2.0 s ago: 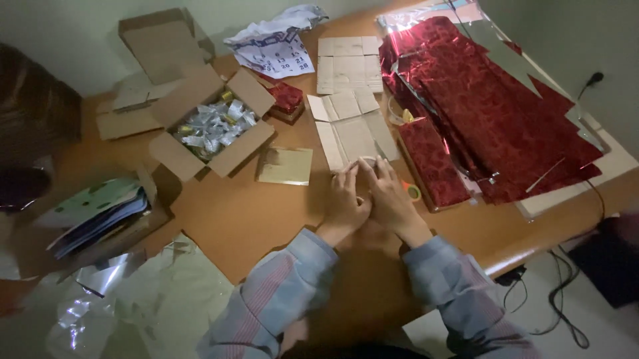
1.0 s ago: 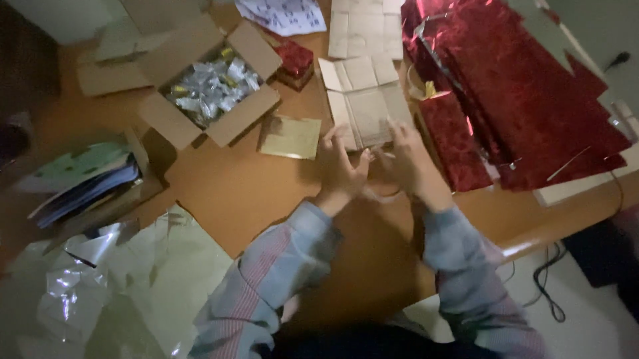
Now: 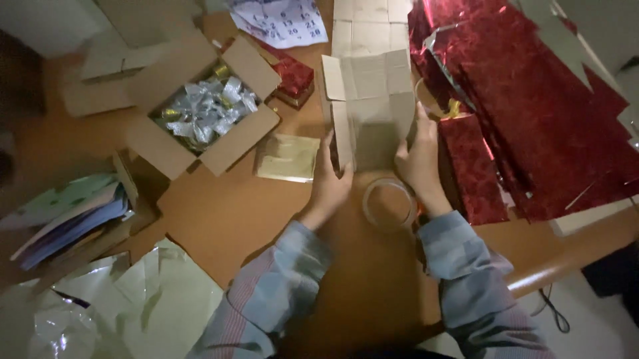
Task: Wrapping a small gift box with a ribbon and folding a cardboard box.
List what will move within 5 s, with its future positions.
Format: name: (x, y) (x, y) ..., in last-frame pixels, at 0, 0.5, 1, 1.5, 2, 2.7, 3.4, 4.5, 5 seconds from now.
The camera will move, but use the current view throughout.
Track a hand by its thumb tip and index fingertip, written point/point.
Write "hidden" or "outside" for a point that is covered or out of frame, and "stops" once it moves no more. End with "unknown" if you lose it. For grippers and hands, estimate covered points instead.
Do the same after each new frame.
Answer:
flattened brown cardboard box: (370, 110) (378, 96) (365, 117) (256, 193) (237, 235) (255, 195) (240, 259) (237, 256) (277, 265)
left hand: (349, 165)/(330, 124) (345, 160)/(339, 139) (353, 170)/(344, 154) (234, 221)/(236, 217) (184, 240)/(189, 245) (189, 222)/(179, 242) (196, 247)/(170, 231) (197, 246)/(188, 253) (229, 247)/(209, 243)
right hand: (403, 142)/(422, 101) (415, 131)/(422, 117) (420, 142)/(430, 131) (316, 181)/(309, 164) (283, 209)/(282, 196) (346, 152)/(353, 155) (292, 204)/(293, 202) (293, 214)/(292, 214) (312, 213)/(320, 211)

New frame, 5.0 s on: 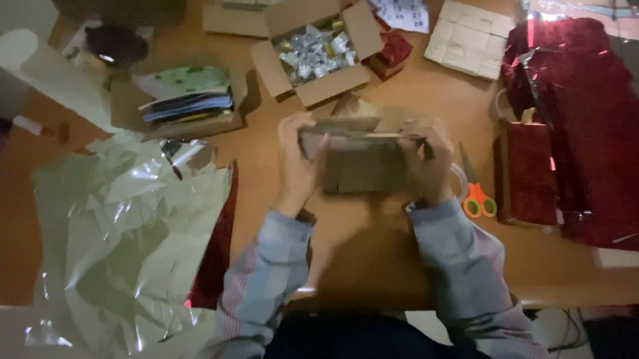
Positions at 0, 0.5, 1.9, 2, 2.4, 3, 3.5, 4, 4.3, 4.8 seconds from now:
flattened brown cardboard box: (361, 160) (367, 171) (261, 225) stops
silver foil wrapping sheet: (130, 244) (130, 244) (141, 278) (147, 270) (179, 250) (209, 188) (233, 143) (251, 103) (260, 100) (248, 99)
left hand: (326, 136)/(314, 125) (328, 157)/(305, 139) (203, 298)/(185, 283) (137, 297)/(116, 296) (91, 290)/(38, 300) (107, 223)/(79, 230) (124, 147)/(105, 143) (271, 163)/(234, 112) (287, 153)/(257, 100) (321, 166)/(314, 124)
right hand: (398, 134)/(403, 137) (408, 146)/(414, 141) (247, 282)/(235, 258) (240, 278)/(225, 247) (220, 239)/(233, 181) (269, 182)/(262, 150) (299, 159)/(298, 133) (296, 172)/(283, 140) (309, 164)/(302, 129) (326, 170)/(316, 126)

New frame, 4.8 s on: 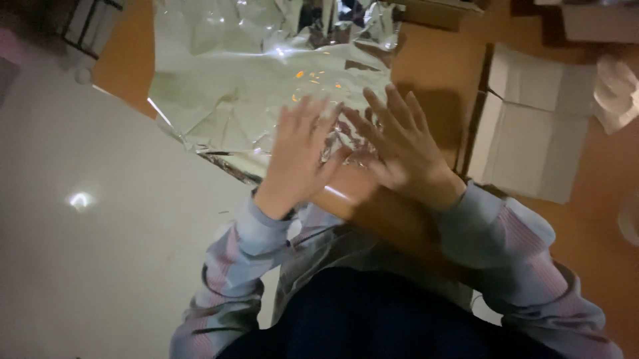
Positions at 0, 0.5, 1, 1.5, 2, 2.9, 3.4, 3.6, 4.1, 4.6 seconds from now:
flattened brown cardboard box: (529, 124) (352, 146) (367, 159) (381, 157) (372, 141) (360, 129) (364, 142) (364, 149) (366, 152) (369, 123)
silver foil wrapping sheet: (272, 85) (145, 189) stops
left hand: (347, 151)/(342, 106) (346, 173)/(327, 137) (367, 202)/(359, 173) (347, 159)/(337, 114) (330, 152)/(329, 135) (332, 144)/(329, 159) (337, 162)/(326, 150) (335, 171)/(324, 155) (340, 176)/(326, 156) (339, 157)/(327, 138)
right hand: (353, 156)/(344, 109) (366, 169)/(365, 130) (407, 143)/(402, 135) (404, 133)/(392, 128) (390, 132)/(379, 133) (382, 153)/(380, 155) (389, 173)/(387, 143) (387, 179)/(390, 151) (390, 183)/(392, 157) (386, 166)/(398, 143)

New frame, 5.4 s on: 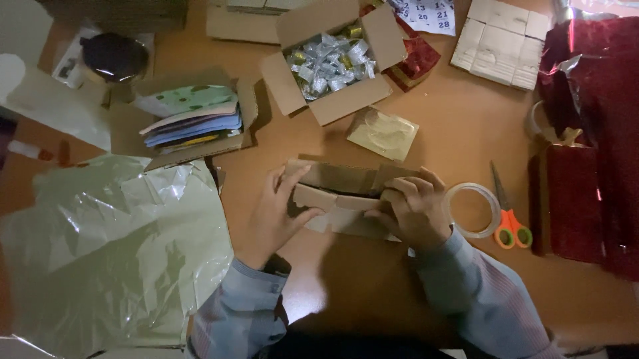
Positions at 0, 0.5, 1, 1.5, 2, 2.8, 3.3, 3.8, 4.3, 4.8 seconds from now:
flattened brown cardboard box: (349, 197) (350, 189) (349, 177) (354, 185) (345, 187) (343, 184) (344, 189) stops
left hand: (321, 211)/(306, 164) (317, 201)/(298, 168) (313, 194)/(293, 165) (313, 205)/(298, 176) (311, 198)/(286, 155) (311, 195)/(299, 166) (309, 196)/(301, 178) (308, 200)/(304, 187) (309, 204)/(311, 191) (318, 205)/(325, 189)
right hand: (367, 211)/(385, 196) (372, 207)/(397, 163) (406, 181)/(413, 152) (400, 184)/(414, 145) (389, 193)/(405, 150) (397, 186)/(398, 176) (394, 183)/(402, 179) (398, 194)/(393, 178) (402, 190)/(391, 185) (396, 194)/(385, 194)

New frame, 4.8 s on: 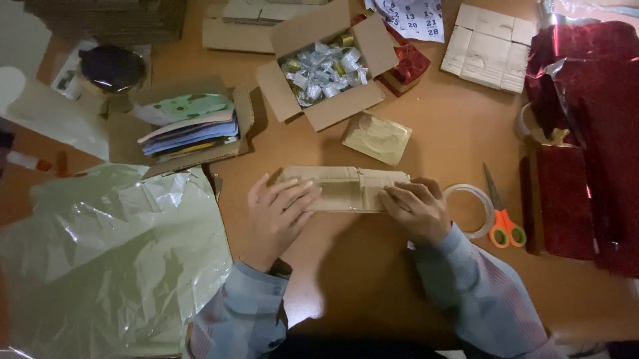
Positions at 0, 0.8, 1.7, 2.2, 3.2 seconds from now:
right hand: (390, 195)/(379, 195) (385, 198)/(371, 190) (382, 200)/(370, 195) (377, 207)/(367, 202) (377, 214)/(372, 211)

